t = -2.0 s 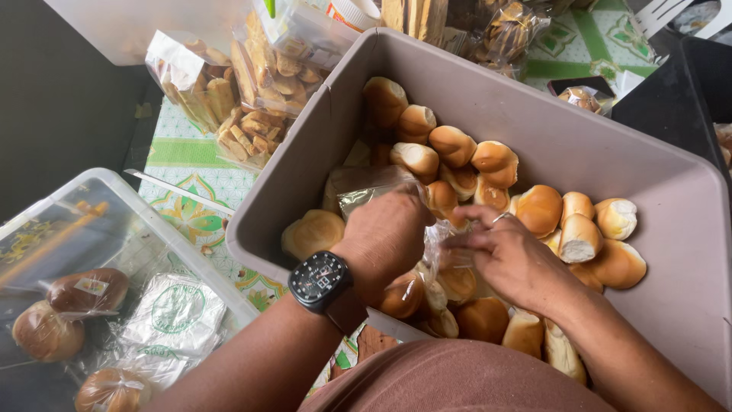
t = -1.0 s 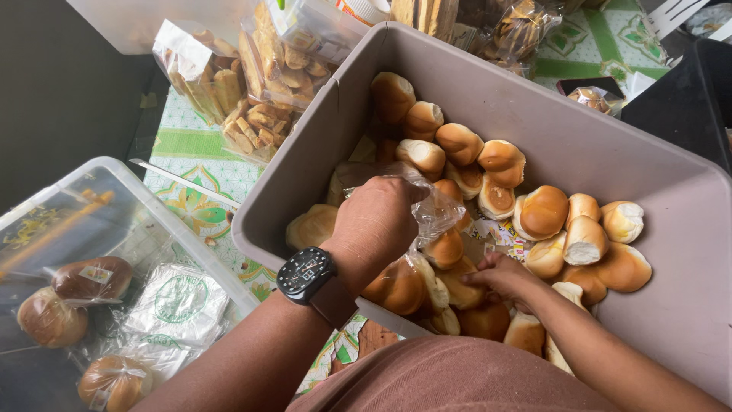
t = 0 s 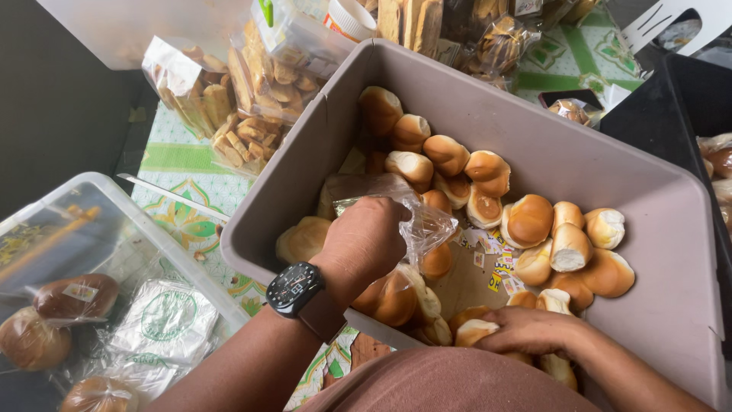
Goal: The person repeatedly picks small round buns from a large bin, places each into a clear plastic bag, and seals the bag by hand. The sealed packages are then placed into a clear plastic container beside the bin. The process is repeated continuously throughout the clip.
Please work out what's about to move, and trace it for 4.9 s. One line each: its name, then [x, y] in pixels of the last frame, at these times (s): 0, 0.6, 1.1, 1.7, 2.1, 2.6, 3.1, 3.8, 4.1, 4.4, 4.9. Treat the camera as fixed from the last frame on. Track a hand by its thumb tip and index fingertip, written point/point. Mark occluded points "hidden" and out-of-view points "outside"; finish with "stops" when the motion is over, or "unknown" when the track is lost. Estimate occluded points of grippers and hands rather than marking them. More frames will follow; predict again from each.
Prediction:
round golden bun: [477, 334] [505, 154] [469, 193] [452, 178] [456, 182] [456, 226] hidden hidden hidden hidden [546, 272]
clear plastic bag: [428, 228] [453, 241] [460, 181] [461, 193] [467, 195] [466, 221] [529, 203] [582, 205] [579, 200] [562, 213] [525, 247]
small paper label: hidden hidden hidden hidden hidden hidden hidden [541, 230] [592, 204] hidden hidden
left hand: [386, 236]/[409, 215] [449, 214]/[449, 191] [453, 226]/[455, 155] [529, 295]/[564, 262] [539, 296]/[580, 251] [535, 298]/[592, 242] [492, 207]/[526, 160] [541, 210]/[575, 159] [542, 212]/[574, 146] [580, 229]/[590, 157] [524, 213]/[511, 213]
right hand: [479, 350]/[471, 330] [528, 171]/[562, 130] [469, 228]/[488, 191] [490, 245]/[503, 219] [494, 237]/[502, 202] [469, 221]/[459, 196] [555, 218]/[544, 211] [534, 242]/[530, 237] [613, 209]/[606, 201] [567, 213]/[570, 202] [566, 250]/[567, 242]

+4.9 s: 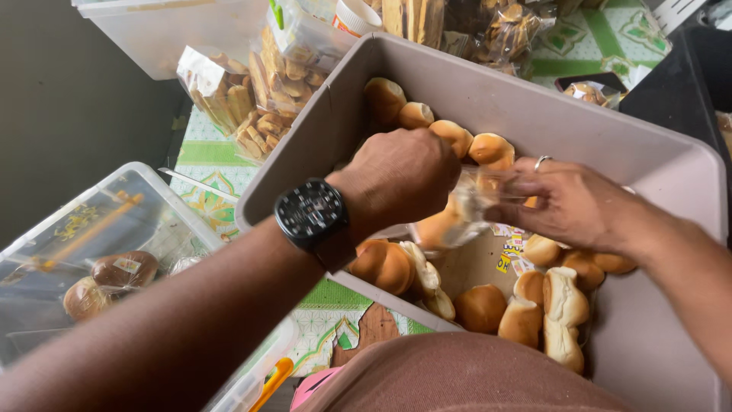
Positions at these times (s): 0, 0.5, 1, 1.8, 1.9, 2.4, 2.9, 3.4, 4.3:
round golden bun: [444, 224] [576, 15] [535, 169] [494, 205] [495, 208] [493, 208] [491, 209] [489, 209] [502, 195]
clear plastic bag: [460, 213] [566, 41] [535, 165] [497, 200] [497, 202] [526, 155] [516, 197] [496, 202] [506, 190]
clear plastic bag: hidden [455, 195] [464, 195] hidden hidden hidden hidden [410, 249] [444, 241]
left hand: [447, 178]/[441, 180] [488, 43]/[476, 47] [500, 68]/[522, 81] [536, 166]/[549, 117] [549, 174]/[560, 114] [529, 142]/[546, 110] [509, 184]/[514, 180] [488, 177]/[474, 180] [520, 157]/[516, 149]
right hand: [500, 215]/[510, 210] [627, 80]/[615, 87] [671, 58]/[635, 96] [545, 162]/[532, 157] [541, 159]/[530, 147] [557, 148]/[549, 147] [555, 172]/[537, 190] [540, 192]/[535, 193] [554, 163]/[544, 142]

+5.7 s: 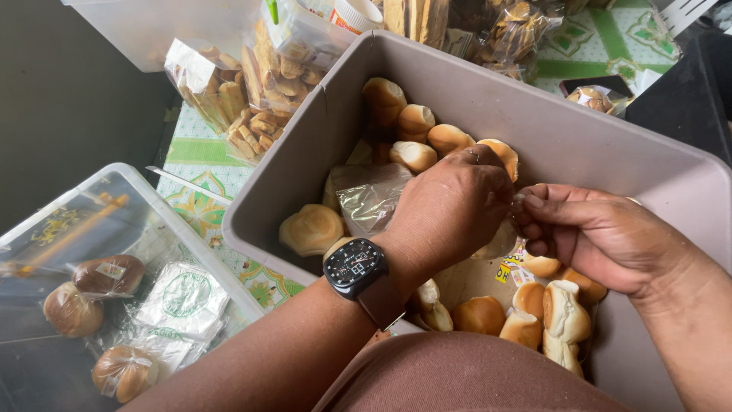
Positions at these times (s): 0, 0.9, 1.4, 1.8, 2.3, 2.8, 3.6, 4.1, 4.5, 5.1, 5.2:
round golden bun: [496, 238] [500, 238] [514, 120] [113, 301] stops
clear plastic bag: [503, 229] [500, 230] [518, 120] [113, 301] stops
clear plastic bag: hidden hidden [424, 296] [418, 284] [468, 208] [468, 187] [450, 206] [451, 224] [464, 210] [460, 232] [462, 242]
left hand: [509, 200]/[510, 202] [477, 232]/[468, 217] [477, 259]/[457, 251] [448, 239]/[450, 231] [448, 176]/[442, 151] [465, 154]/[460, 139] [469, 245]/[459, 203] [434, 206]/[442, 202] [435, 238]/[456, 218] [429, 250]/[453, 207] [426, 254]/[459, 218]
right hand: [530, 192]/[512, 203] [546, 200]/[549, 195] [564, 111]/[570, 104] [423, 146]/[402, 108] [504, 172]/[483, 185] [506, 158]/[485, 189] [462, 210]/[449, 203] [464, 233]/[463, 223] [494, 224]/[472, 196] [470, 253]/[451, 216] [476, 245]/[458, 223]

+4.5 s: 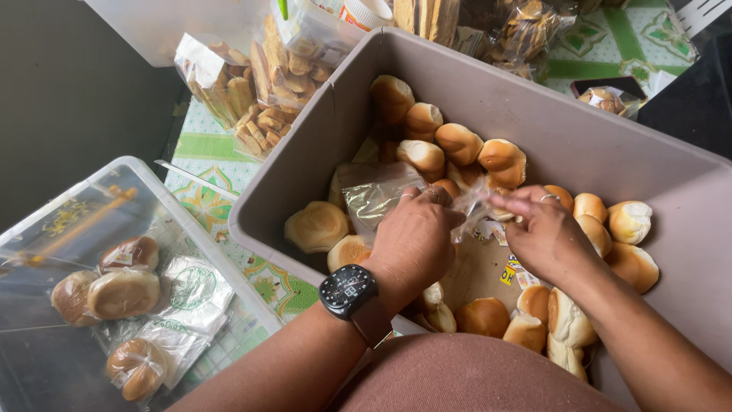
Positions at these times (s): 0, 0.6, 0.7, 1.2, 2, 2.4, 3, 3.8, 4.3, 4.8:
round golden bun: [556, 199] [556, 199] [556, 199] [545, 213] [535, 176] [499, 192] [472, 220] [424, 237] [444, 234] [441, 223]
clear plastic bag: [472, 212] [467, 234] [469, 244] [449, 229] [447, 235] [451, 226] [458, 207] [420, 233] [455, 211] [452, 217]
lobed golden bun: [589, 207] [589, 207] [589, 207] [589, 207] [589, 207] [589, 207] [589, 207] [589, 207] [589, 207] [555, 210]
golden bun with white torn side: [594, 235] [594, 235] [594, 235] [594, 235] [594, 235] [594, 235] [594, 235] [594, 235] [594, 235] [514, 223]
left hand: [442, 239]/[464, 219] [436, 251]/[461, 209] [433, 255]/[467, 220] [420, 230]/[445, 202] [417, 236]/[449, 216] [482, 252]/[476, 210] [458, 246]/[457, 186] [503, 261]/[550, 214] [422, 211]/[454, 174] [416, 232]/[452, 198]
right hand: [501, 226]/[480, 197] [477, 255]/[458, 218] [483, 247]/[465, 225] [553, 234]/[548, 179] [555, 175]/[545, 154] [515, 196]/[529, 168] [469, 249]/[490, 212] [473, 231]/[464, 214] [494, 246]/[490, 217] [510, 236]/[518, 203]

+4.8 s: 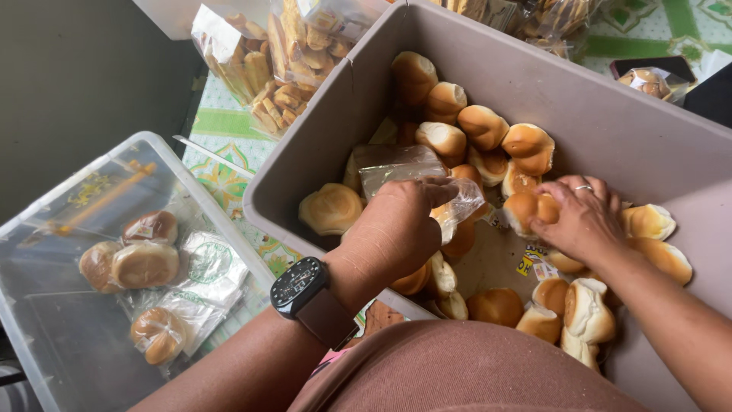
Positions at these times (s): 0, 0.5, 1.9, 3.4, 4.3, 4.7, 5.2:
round golden bun: [444, 215] [436, 218] [437, 196] [454, 196] [455, 195] [458, 196] [474, 198]
clear plastic bag: [460, 206] [450, 212] [446, 185] [468, 193] [467, 192] [469, 194] [490, 197]
lobed golden bun: [572, 200] [561, 201] [400, 106] stops
golden bun with white torn side: [528, 212] [520, 207] [564, 203] stops
left hand: [422, 222]/[461, 186] [413, 231]/[452, 200] [416, 197]/[443, 142] [442, 209]/[473, 157] [441, 212]/[468, 158] [462, 231]/[474, 161] [458, 212]/[493, 158]
right hand: [526, 225]/[536, 190] [524, 236]/[532, 179] [537, 168]/[530, 164] [502, 245]/[508, 233] [504, 241]/[521, 221] [511, 234]/[516, 237] [509, 227]/[510, 223]

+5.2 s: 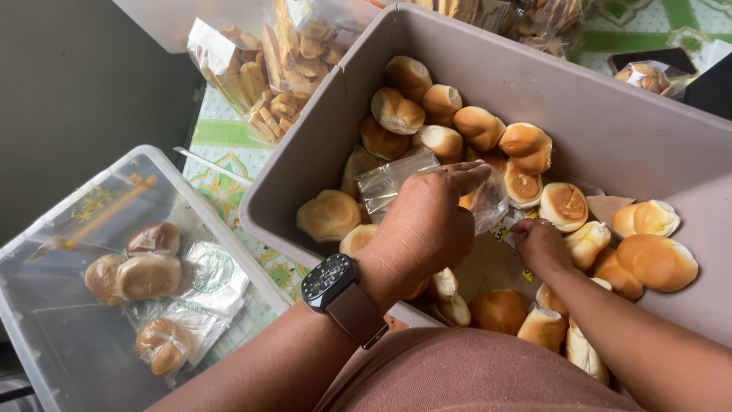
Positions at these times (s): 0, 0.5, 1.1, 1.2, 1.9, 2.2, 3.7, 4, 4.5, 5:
round golden bun: [469, 203] [469, 191] [456, 198] [456, 199] [472, 226] [460, 233] [547, 255] [531, 245] hidden hidden
clear plastic bag: [485, 201] [483, 189] [471, 192] [471, 193] [478, 216] [481, 214] [555, 237] [540, 226] [532, 191] hidden
small paper label: [511, 233] [528, 212] [568, 179] [577, 173] hidden hidden hidden hidden hidden hidden
left hand: [453, 217]/[487, 162] [450, 204]/[486, 152] [441, 204]/[472, 151] [442, 199]/[476, 146] [488, 186]/[497, 140] [438, 212]/[445, 203] [573, 171]/[583, 117] [552, 199]/[587, 141] [552, 202]/[573, 149] [534, 206]/[580, 169]
right hand: [511, 230]/[512, 226] [540, 210]/[539, 200] [590, 183]/[590, 174] [593, 183]/[595, 172] [508, 193]/[488, 174] [514, 233]/[525, 229] [638, 153]/[647, 130] [614, 155]/[599, 151] [571, 199]/[560, 188] [572, 178]/[544, 177]

